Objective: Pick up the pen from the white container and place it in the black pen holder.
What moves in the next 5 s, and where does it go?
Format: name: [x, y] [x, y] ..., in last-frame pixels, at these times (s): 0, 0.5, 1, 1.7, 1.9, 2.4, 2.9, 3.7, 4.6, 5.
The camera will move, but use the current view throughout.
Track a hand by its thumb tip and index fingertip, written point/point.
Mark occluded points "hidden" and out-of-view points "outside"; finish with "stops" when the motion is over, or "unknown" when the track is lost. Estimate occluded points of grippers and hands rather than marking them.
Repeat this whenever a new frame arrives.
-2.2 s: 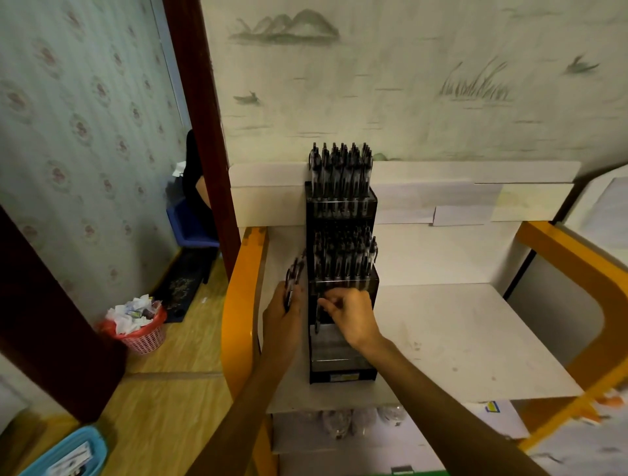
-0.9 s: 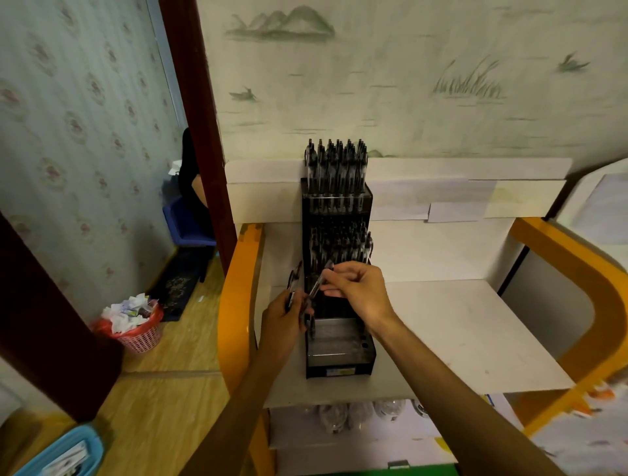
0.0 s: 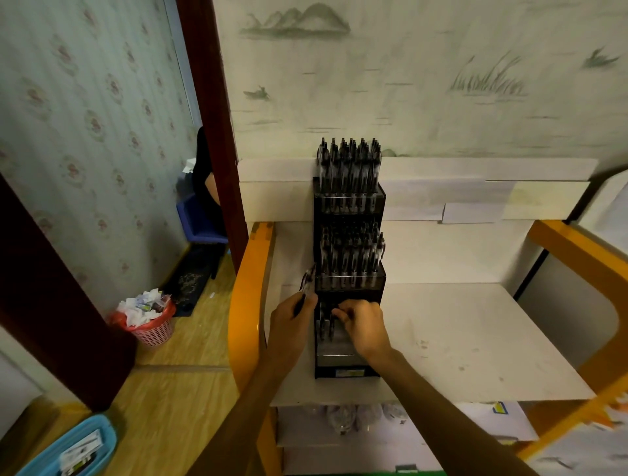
black and clear pen: [305, 289] [326, 290] [343, 290] [342, 325] [343, 318] hidden hidden hidden hidden hidden
left hand: [313, 295]/[308, 316] [325, 301]/[326, 301] [333, 312]/[329, 299] [330, 315]/[327, 301] [339, 316]/[338, 302] [429, 332]/[430, 311] outside outside outside outside
right hand: [339, 309]/[338, 312] [333, 305]/[332, 295] [362, 275]/[352, 283] [348, 308]/[351, 319] [347, 310]/[350, 319] [445, 324]/[445, 307] outside outside outside outside

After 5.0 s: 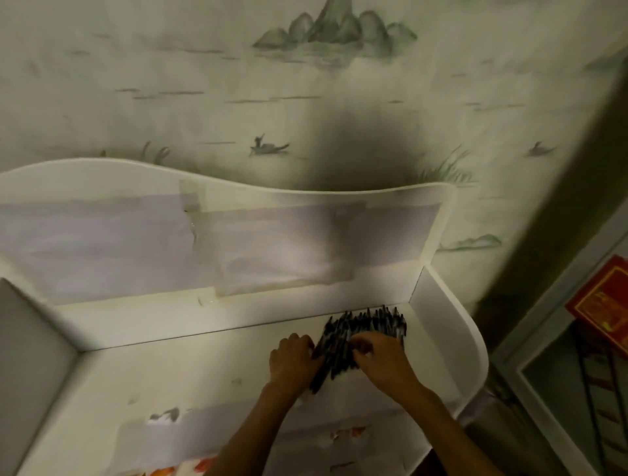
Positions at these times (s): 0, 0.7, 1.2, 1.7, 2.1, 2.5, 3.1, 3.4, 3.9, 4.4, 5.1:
bunch of black pens: [324, 351] [310, 330] [329, 332] [316, 347] [315, 346] [300, 326] [261, 329] [251, 330] [232, 329] [104, 378] outside
left hand: [326, 350]/[312, 348] [309, 350]/[297, 336] [336, 340]/[322, 346] [324, 357]/[300, 360] [332, 367]/[309, 358] [303, 343]/[297, 344] [272, 319]/[273, 334] [262, 320]/[264, 331] [253, 331]/[255, 350] [131, 387]/[122, 408] outside
right hand: [354, 352]/[348, 339] [366, 349]/[359, 338] [371, 347]/[364, 337] [369, 344]/[362, 334] [369, 344]/[361, 335] [351, 339]/[344, 330] [342, 329]/[334, 323] [340, 323]/[333, 315] [314, 325]/[308, 317] [176, 357]/[169, 346] outside

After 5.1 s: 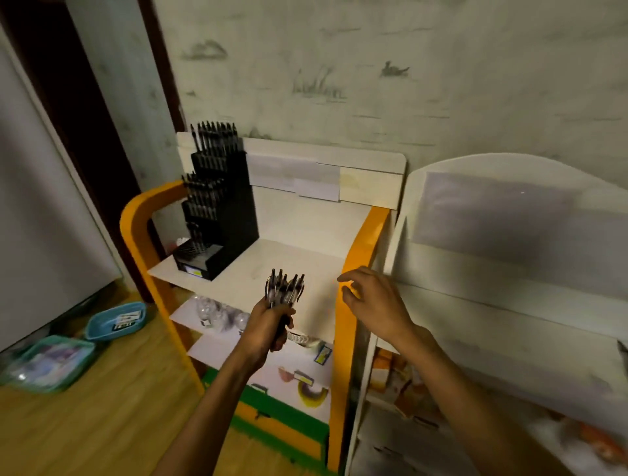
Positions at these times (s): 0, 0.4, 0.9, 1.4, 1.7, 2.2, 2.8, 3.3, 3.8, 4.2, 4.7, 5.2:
bunch of black pens: [283, 293] [212, 268] [178, 233] [172, 226] [174, 220] [172, 215] [170, 212] [176, 218] [176, 219] [171, 215] [171, 216] [175, 220]
black and clear pen: hidden hidden hidden hidden [185, 219] [193, 213] [191, 230] [193, 237] hidden hidden hidden hidden
black and clear pen: hidden hidden hidden hidden hidden hidden hidden [185, 222] [187, 221] [197, 223] [205, 240] hidden
left hand: [289, 312]/[288, 319] [219, 272]/[226, 283] [187, 239]/[190, 247] [178, 232]/[183, 234] [179, 227]/[185, 226] [174, 219]/[180, 222] [174, 216]/[175, 221] [180, 222]/[183, 226] [181, 221]/[183, 225] [172, 219]/[175, 223] [171, 219]/[179, 222] [182, 226]/[182, 228]
right hand: [344, 288]/[337, 281] [266, 265]/[264, 258] [229, 240]/[230, 234] [207, 230]/[209, 228] [198, 226]/[202, 222] [207, 209]/[205, 214] [200, 222]/[203, 229] [203, 226]/[200, 226] [191, 211]/[193, 215] [201, 213]/[203, 214] [208, 230]/[211, 236] [200, 223]/[196, 221]

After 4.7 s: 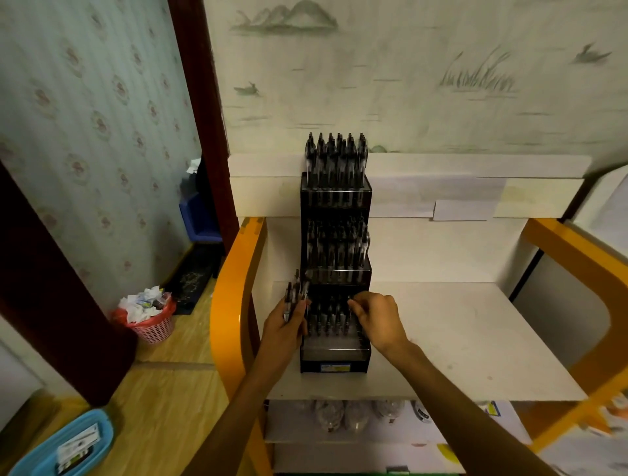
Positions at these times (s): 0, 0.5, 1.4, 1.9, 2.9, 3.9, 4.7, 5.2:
black and clear pen: hidden [332, 293] [368, 293] [358, 317] hidden hidden hidden hidden
black and clear pen: hidden hidden hidden hidden [325, 296] [310, 325] hidden hidden
black and clear pen: hidden hidden hidden hidden hidden [285, 287] [326, 293] [322, 311]
left hand: [301, 303]/[310, 301] [325, 308]/[323, 311] [298, 299]/[294, 309] [298, 298]/[307, 293] [300, 303]/[312, 307] [290, 296]/[297, 306] [306, 307]/[306, 300] [302, 306]/[299, 289]
right hand: [351, 299]/[353, 306] [351, 295]/[345, 295] [372, 284]/[373, 298] [359, 303]/[362, 316] [333, 286]/[330, 289] [309, 309]/[313, 317] [334, 280]/[332, 288] [325, 291]/[335, 307]

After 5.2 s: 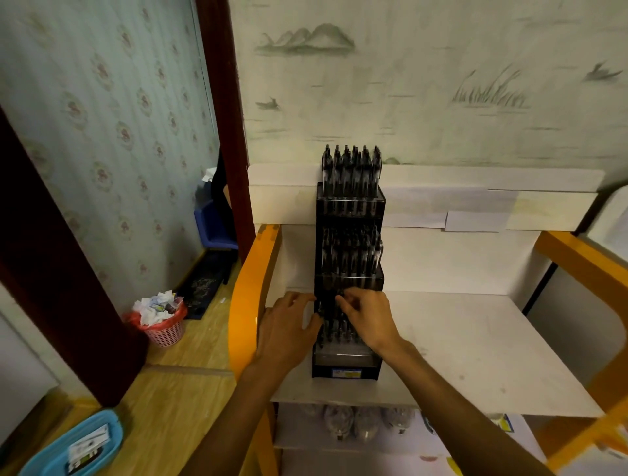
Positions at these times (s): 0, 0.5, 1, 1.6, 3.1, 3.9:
black and clear pen: [336, 316] [333, 332] hidden hidden hidden hidden
left hand: [316, 309]/[314, 293] [323, 309]/[322, 296] [426, 318]/[428, 302] outside outside outside
right hand: [338, 296]/[347, 312] [337, 320]/[342, 328] [440, 325]/[439, 308] outside outside outside

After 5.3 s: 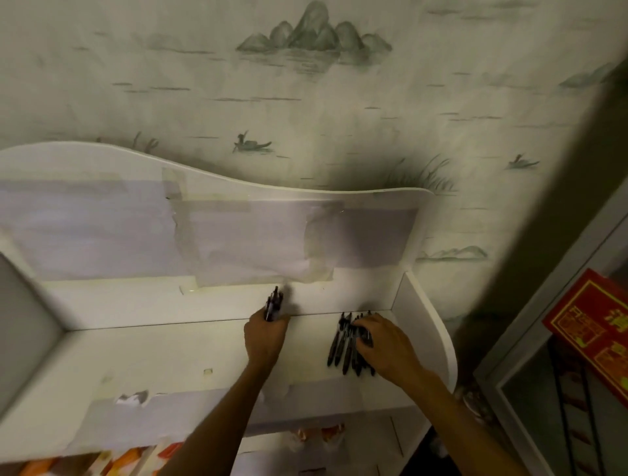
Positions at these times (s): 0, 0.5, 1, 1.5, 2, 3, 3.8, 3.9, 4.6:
bunch of black pens: [273, 305] [272, 333] [268, 321] [207, 319] outside hidden outside outside outside
left hand: [285, 316]/[281, 314] [290, 337]/[282, 338] [281, 336]/[275, 341] [230, 327]/[218, 334] outside outside outside outside outside
right hand: [357, 336]/[353, 319] [337, 330]/[334, 314] [326, 317]/[324, 300] [262, 319]/[256, 303] [67, 378]/[65, 356] outside outside outside outside

